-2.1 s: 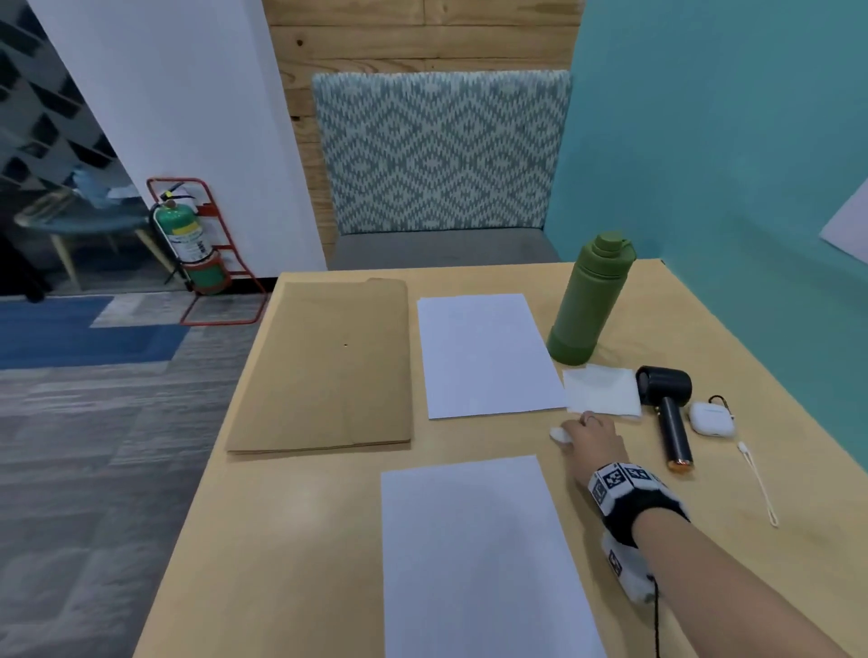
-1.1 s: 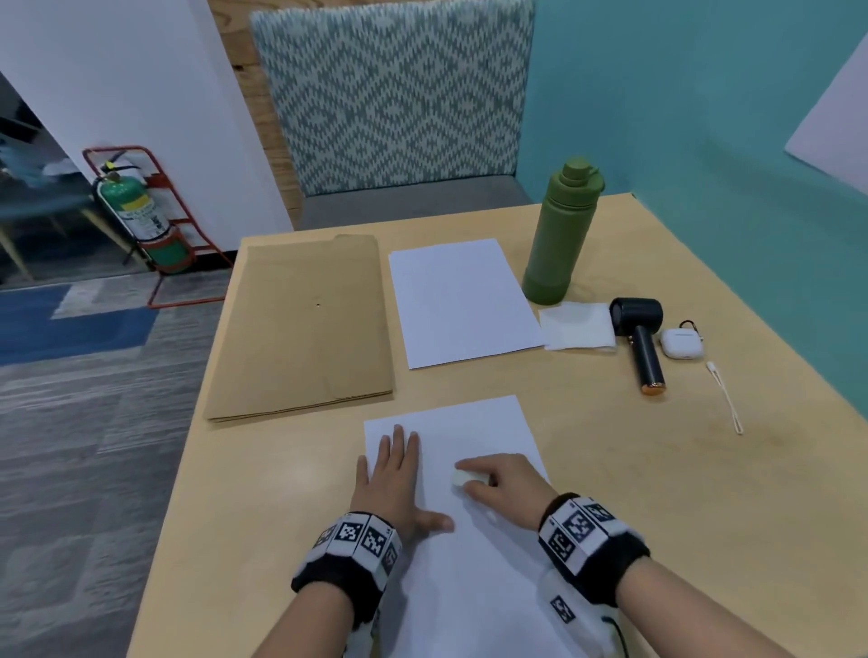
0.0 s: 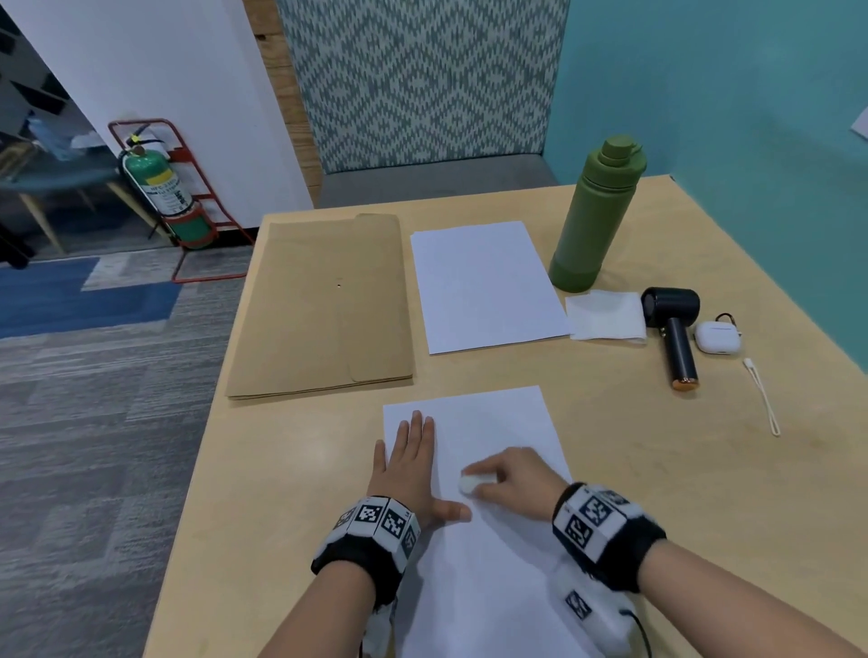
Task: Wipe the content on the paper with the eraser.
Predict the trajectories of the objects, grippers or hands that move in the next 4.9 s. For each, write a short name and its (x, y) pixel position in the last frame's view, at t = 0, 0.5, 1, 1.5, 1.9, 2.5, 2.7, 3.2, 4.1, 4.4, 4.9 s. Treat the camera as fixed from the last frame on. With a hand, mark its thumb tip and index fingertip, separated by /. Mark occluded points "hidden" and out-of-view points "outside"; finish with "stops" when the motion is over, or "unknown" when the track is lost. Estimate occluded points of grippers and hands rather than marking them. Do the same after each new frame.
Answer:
small white eraser: (475, 483) (487, 420) (461, 472) (472, 462) (459, 484) (480, 434) (459, 476) (484, 429) (473, 425) (467, 436) (472, 423)
left hand: (476, 514)/(425, 415) (475, 514)/(426, 415) (473, 514)/(426, 418) (458, 509)/(433, 414) (444, 510)/(421, 412) stops
right hand: (472, 484)/(462, 465) (483, 423)/(476, 408) (461, 473)/(448, 455) (468, 464)/(456, 449) (450, 487)/(441, 476) (473, 438)/(470, 422) (452, 480)/(445, 463) (475, 432)/(475, 418) (467, 426)/(467, 412) (460, 439)/(458, 424) (464, 425)/(462, 414)

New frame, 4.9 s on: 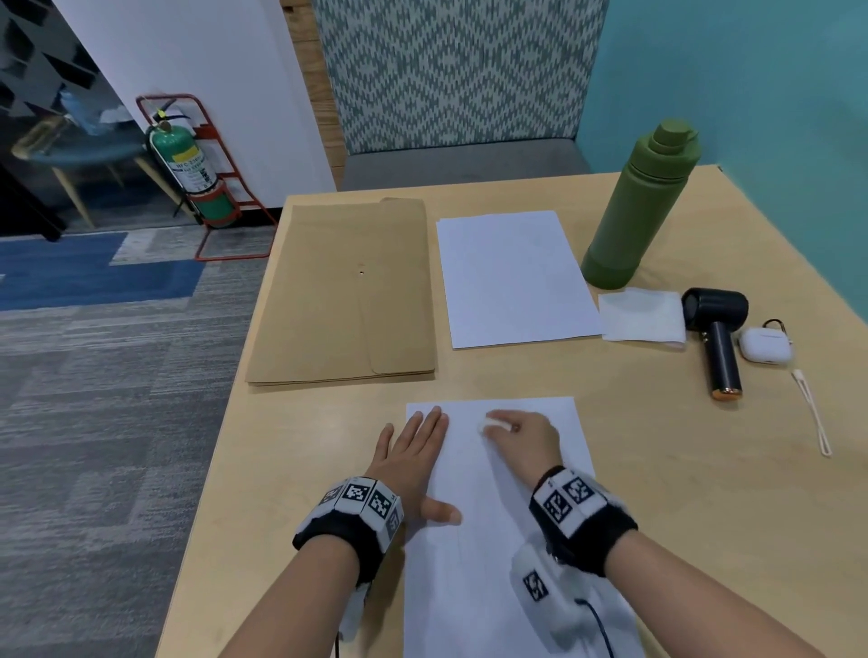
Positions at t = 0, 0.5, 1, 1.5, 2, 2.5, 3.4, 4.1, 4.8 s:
small white eraser: (495, 423) (466, 466) (465, 480) (482, 433) (489, 423) (464, 459) (455, 483) (460, 427) (457, 418)
right hand: (486, 425)/(485, 413) (458, 463)/(454, 454) (456, 482)/(449, 476) (480, 422)/(476, 424) (490, 412)/(485, 412) (463, 455)/(456, 454) (450, 481)/(442, 481) (452, 427)/(449, 424) (457, 411)/(453, 412)

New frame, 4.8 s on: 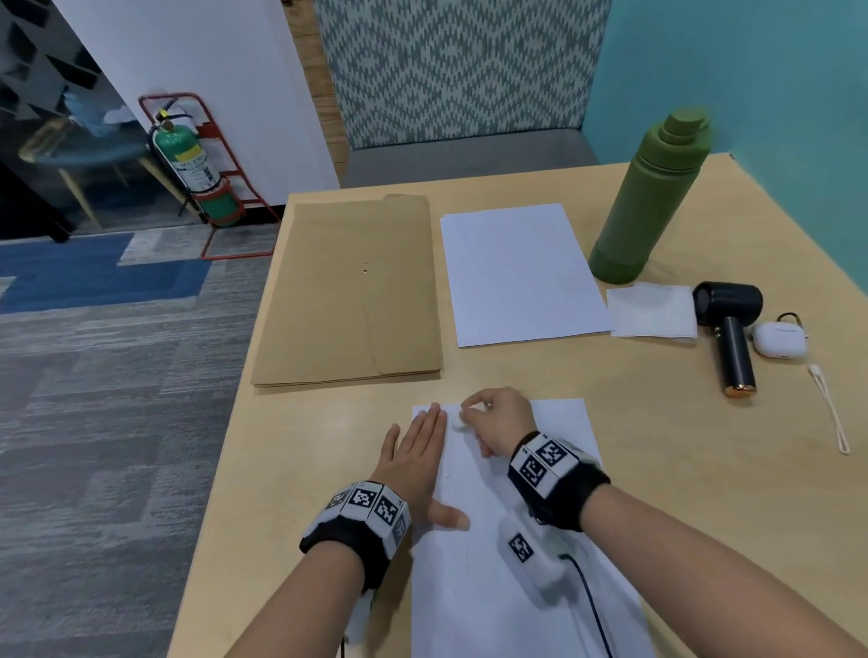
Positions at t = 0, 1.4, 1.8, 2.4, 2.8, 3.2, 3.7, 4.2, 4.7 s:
small white eraser: (464, 418) (464, 431) (462, 422) (477, 483) (470, 475) (468, 458) (470, 480) (466, 493) (475, 497)
right hand: (464, 411)/(459, 411) (459, 431)/(453, 428) (460, 420)/(451, 416) (467, 481)/(460, 488) (462, 475)/(456, 485) (460, 457)/(453, 463) (461, 481)/(454, 482) (456, 496)/(448, 495) (468, 501)/(457, 490)

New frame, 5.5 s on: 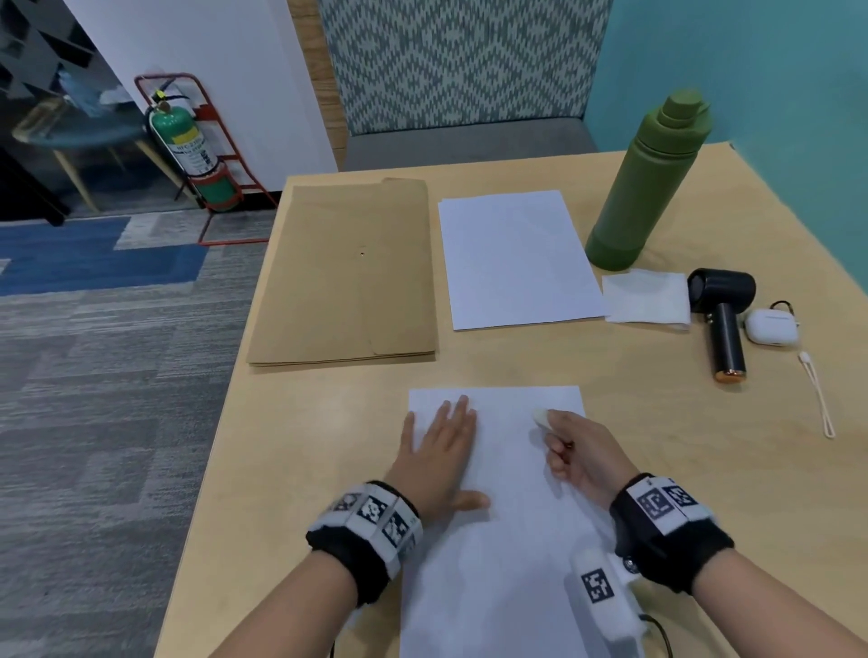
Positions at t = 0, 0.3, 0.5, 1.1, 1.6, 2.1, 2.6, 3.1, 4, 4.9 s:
small white eraser: (545, 421) (552, 428) (549, 430) (555, 431) (557, 431) (542, 437) (474, 398) (474, 415) (544, 406) (541, 419)
white paper sheet: (507, 514) (507, 514) (507, 514) (507, 514) (507, 514) (507, 514) (507, 514) (507, 514) (507, 514) (510, 536)
left hand: (492, 497)/(470, 406) (520, 531)/(492, 451) (453, 502)/(395, 437) (476, 473)/(421, 415) (481, 451)/(398, 412) (450, 441)/(407, 382) (465, 470)/(437, 386) (467, 470)/(438, 387) (513, 483)/(479, 427) (540, 496)/(493, 405)
right hand: (545, 415)/(539, 423) (555, 421)/(569, 432) (551, 424)/(570, 434) (555, 426)/(579, 435) (558, 427)/(580, 436) (543, 429)/(534, 439) (468, 397)/(459, 394) (467, 415)/(455, 416) (544, 402)/(544, 410) (539, 422)/(530, 413)

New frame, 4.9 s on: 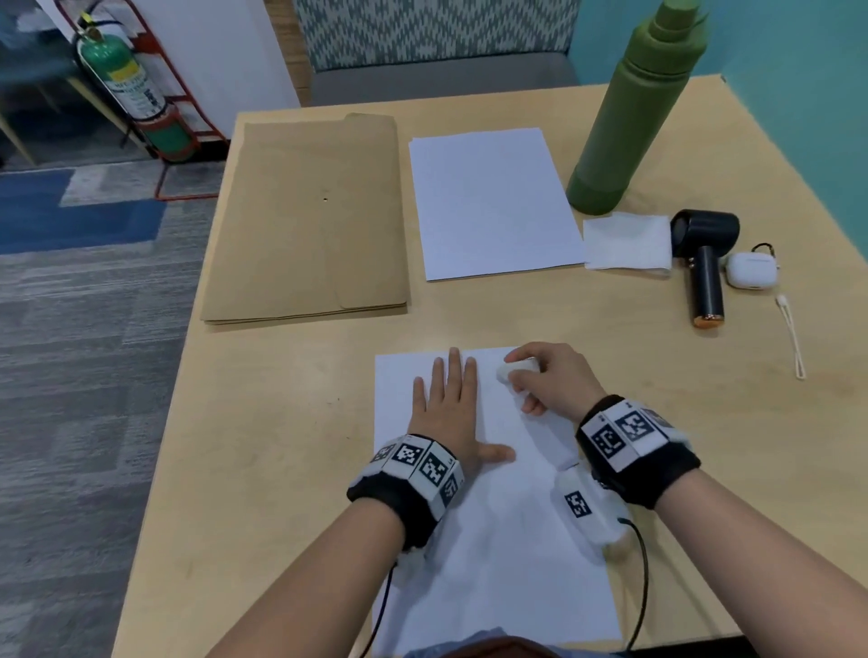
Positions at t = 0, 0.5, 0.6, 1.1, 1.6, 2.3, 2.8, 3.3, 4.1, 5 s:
small white eraser: (517, 369) (511, 362) (488, 397) (505, 370) (522, 368) (497, 407) (498, 372) (510, 388) (510, 374) (500, 361)
white paper sheet: (484, 486) (483, 480) (483, 480) (483, 480) (468, 478) (442, 473) (454, 480) stops
left hand: (515, 445)/(468, 357) (496, 434)/(460, 347) (497, 437)/(461, 347) (497, 439)/(461, 347) (506, 435)/(474, 347) (497, 459)/(477, 349) (505, 460)/(477, 351) (506, 462)/(477, 350) stops
right hand: (515, 372)/(506, 363) (503, 360)/(498, 355) (482, 389)/(476, 378) (499, 365)/(496, 357) (514, 367)/(506, 364) (489, 409)/(479, 399) (488, 372)/(481, 363) (500, 392)/(492, 381) (500, 374)/(493, 364) (489, 362)/(486, 352)

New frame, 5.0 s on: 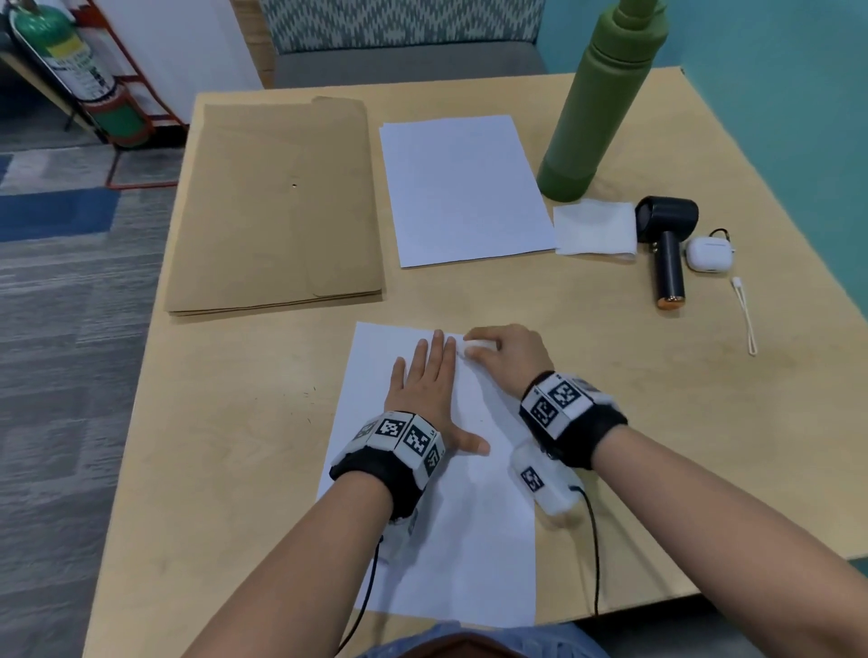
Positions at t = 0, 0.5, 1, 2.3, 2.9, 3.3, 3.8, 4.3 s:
small white eraser: (476, 346) (472, 386) (506, 407) (509, 435) (492, 372) (506, 392) (534, 396) (520, 388)
left hand: (489, 445)/(449, 335) (487, 446)/(457, 334) (486, 451)/(469, 343) (486, 454)/(471, 342) (487, 459)/(471, 342) (488, 459)/(474, 343) (490, 457)/(474, 342) (513, 440)/(480, 336)
right hand: (465, 347)/(462, 338) (464, 391)/(456, 379) (494, 410)/(483, 408) (500, 442)/(491, 444) (484, 375)/(476, 363) (497, 395)/(488, 387) (527, 398)/(520, 401) (514, 394)/(506, 382)

